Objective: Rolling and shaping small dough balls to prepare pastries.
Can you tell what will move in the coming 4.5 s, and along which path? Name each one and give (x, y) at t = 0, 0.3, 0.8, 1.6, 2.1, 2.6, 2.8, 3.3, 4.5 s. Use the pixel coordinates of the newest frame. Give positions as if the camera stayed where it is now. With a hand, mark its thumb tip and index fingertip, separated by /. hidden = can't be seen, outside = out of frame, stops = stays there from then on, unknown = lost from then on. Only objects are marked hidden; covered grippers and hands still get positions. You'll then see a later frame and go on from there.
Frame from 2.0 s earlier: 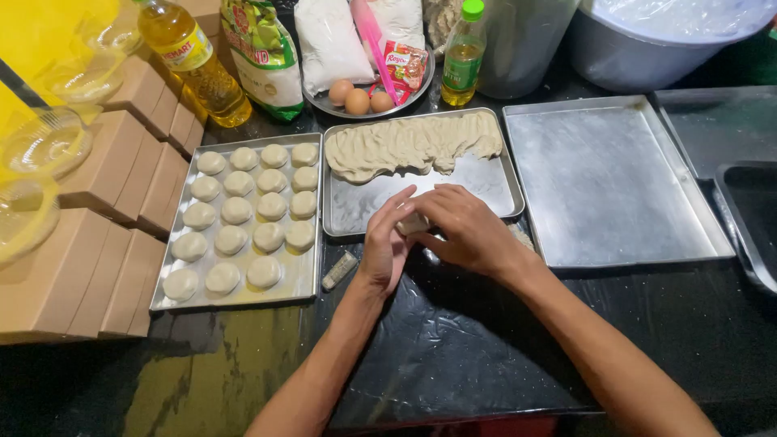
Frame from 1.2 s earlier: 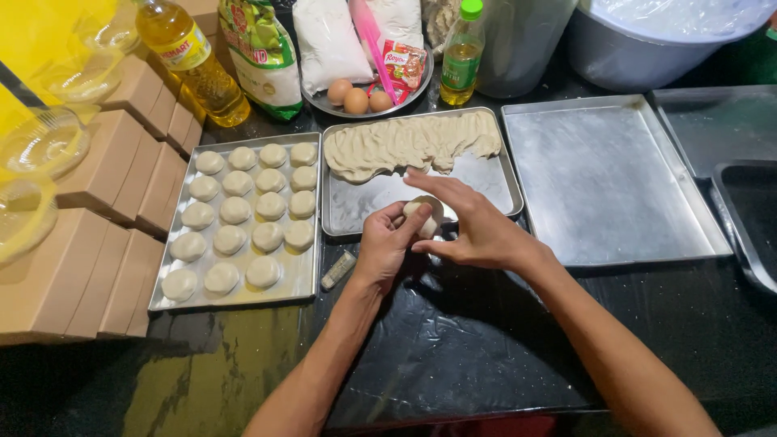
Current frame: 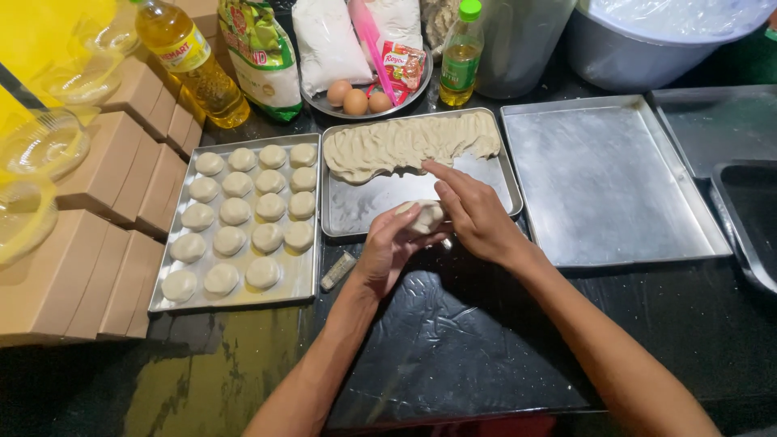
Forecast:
small pale dough ball: (422, 217) hidden hidden (384, 251) (408, 249) (413, 262) (415, 267) (419, 280) (391, 255)
left hand: (414, 205)/(437, 205) (405, 207)/(451, 218) (386, 202)/(462, 208) (335, 189)/(400, 178) (371, 191)/(435, 195) (393, 204)/(463, 203) (395, 207)/(466, 206) (398, 200)/(472, 207) (354, 188)/(402, 189)
right hand: (441, 187)/(428, 164) (423, 207)/(417, 170) (425, 204)/(423, 200) (371, 287)/(376, 215) (411, 228)/(408, 180) (389, 255)/(392, 195) (391, 252)/(395, 193) (407, 235)/(392, 193) (387, 264)/(397, 241)

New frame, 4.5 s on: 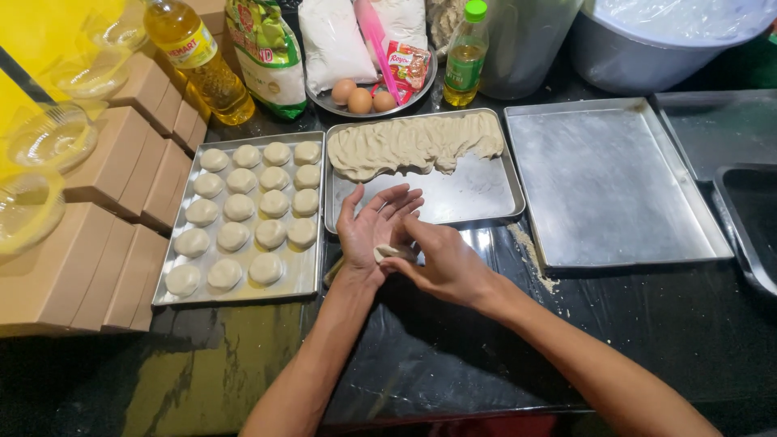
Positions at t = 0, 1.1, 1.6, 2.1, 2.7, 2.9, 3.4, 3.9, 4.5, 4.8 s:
small pale dough ball: (393, 254) (400, 237) (423, 244) (393, 259) (415, 249) (422, 246) (439, 238) (423, 227) (389, 230) (405, 214)
left hand: (357, 186)/(404, 188) (401, 195)/(410, 238) (408, 198)/(454, 199) (350, 194)/(415, 183) (397, 202)/(467, 200) (390, 203)/(465, 211) (435, 212)/(461, 210) (413, 199)/(433, 189) (348, 189)/(396, 179) (385, 190)/(411, 185)
right hand: (389, 263)/(400, 239) (441, 196)/(429, 181) (427, 207)/(424, 174) (376, 274)/(381, 213) (405, 234)/(411, 183) (419, 212)/(426, 165) (451, 194)/(441, 179) (426, 205)/(420, 182) (391, 249)/(393, 221) (411, 217)/(409, 195)

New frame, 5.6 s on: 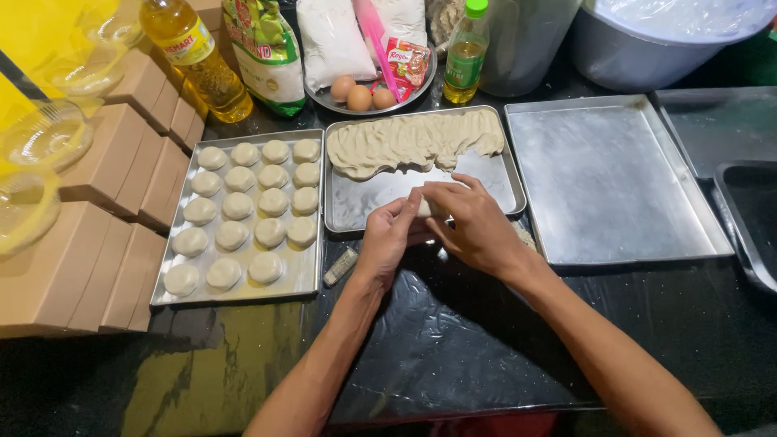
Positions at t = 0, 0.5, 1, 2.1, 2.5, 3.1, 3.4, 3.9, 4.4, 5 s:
small pale dough ball: (424, 208) (413, 208) (419, 211) (416, 225) (410, 240) hidden hidden hidden hidden hidden
left hand: (414, 194)/(433, 205) (423, 200)/(440, 206) (403, 193)/(432, 198) (419, 199)/(420, 178) (416, 194)/(435, 211) (375, 189)/(436, 189) (391, 187)/(427, 186) (384, 197)/(455, 199) (370, 196)/(443, 192) (395, 203)/(478, 210)
right hand: (428, 223)/(421, 191) (435, 235)/(404, 191) (430, 203)/(415, 190) (438, 190)/(431, 178) (435, 195)/(425, 186) (421, 211)/(417, 197) (458, 171)/(451, 177) (365, 294)/(366, 222) (404, 228)/(397, 180) (394, 243)/(397, 176)

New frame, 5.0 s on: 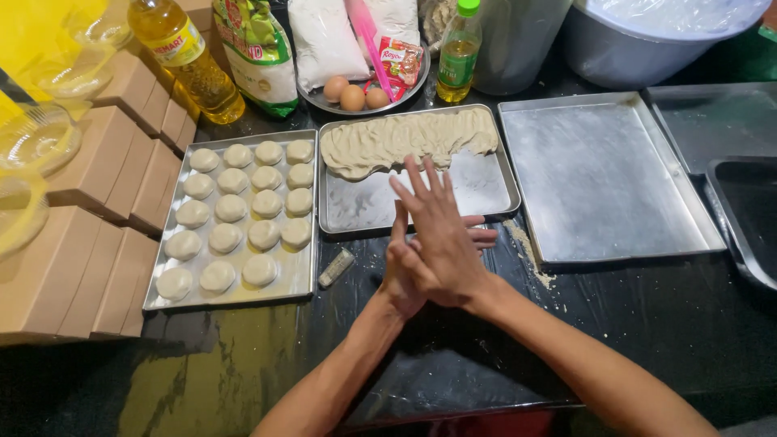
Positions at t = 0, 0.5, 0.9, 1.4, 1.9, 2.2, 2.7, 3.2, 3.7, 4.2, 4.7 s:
left hand: (392, 205)/(475, 211) (340, 193)/(416, 179) (372, 202)/(448, 200) (401, 206)/(466, 205) (432, 213)/(424, 185) (433, 213)/(414, 182) (432, 213)/(413, 182) (441, 221)/(414, 176) (430, 210)/(411, 176) (432, 212)/(410, 176) (447, 228)/(417, 180)
right hand: (391, 244)/(395, 177) (364, 310)/(356, 226) (409, 217)/(425, 154) (403, 240)/(405, 172) (447, 212)/(437, 176) (423, 238)/(408, 192) (423, 240)/(408, 182) (425, 237)/(414, 189) (418, 243)/(405, 194) (416, 242)/(418, 203) (423, 241)/(420, 215)

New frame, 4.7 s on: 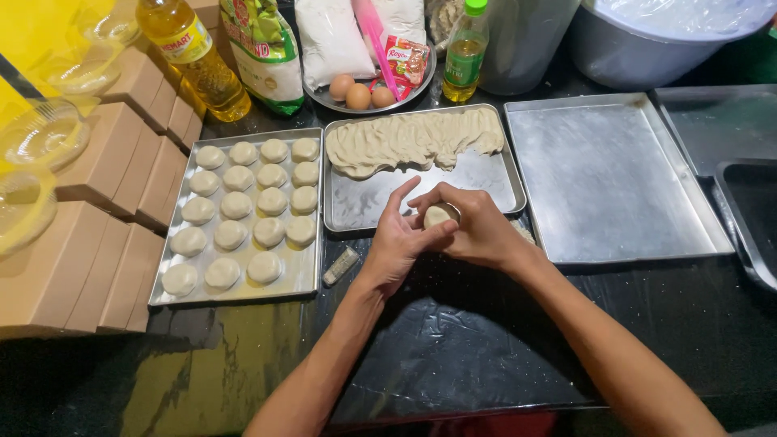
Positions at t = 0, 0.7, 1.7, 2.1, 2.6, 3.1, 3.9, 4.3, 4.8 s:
small pale dough ball: (438, 218) (437, 222) (429, 211) (421, 205) (420, 210) (418, 199) (422, 203) (427, 213) (435, 219)
left hand: (449, 226)/(419, 178) (441, 221)/(411, 176) (390, 187)/(409, 172) (390, 187)/(422, 193) (421, 202)/(405, 173) (409, 193)/(397, 169) (411, 196)/(402, 172) (434, 214)/(403, 175) (440, 218)/(407, 174)
right hand: (425, 239)/(422, 213) (424, 240)/(413, 210) (427, 218)/(420, 187) (428, 222)/(416, 192) (424, 233)/(410, 188) (439, 203)/(424, 175) (440, 213)/(426, 172) (425, 245)/(406, 187) (418, 239)/(422, 195)

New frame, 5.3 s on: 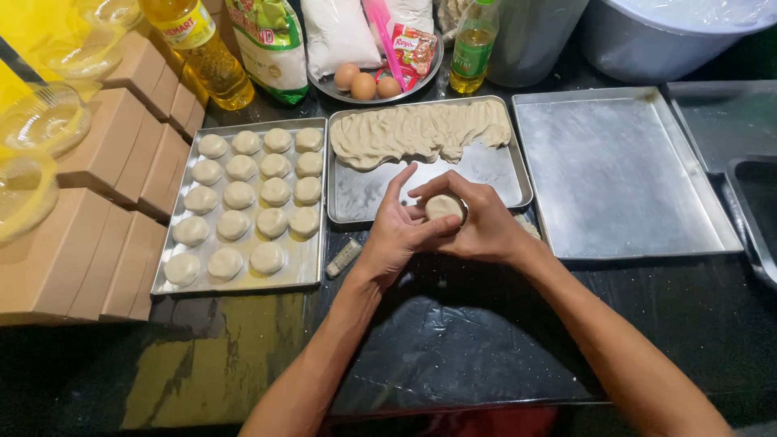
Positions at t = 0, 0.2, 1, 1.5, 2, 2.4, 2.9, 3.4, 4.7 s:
right hand: (422, 240)/(418, 195) (435, 240)/(411, 199) (427, 236)/(413, 204) (429, 229)/(414, 200) (430, 234)/(414, 200) (422, 241)/(417, 198) (427, 231)/(429, 207) (422, 240)/(412, 198) (425, 232)/(428, 198)

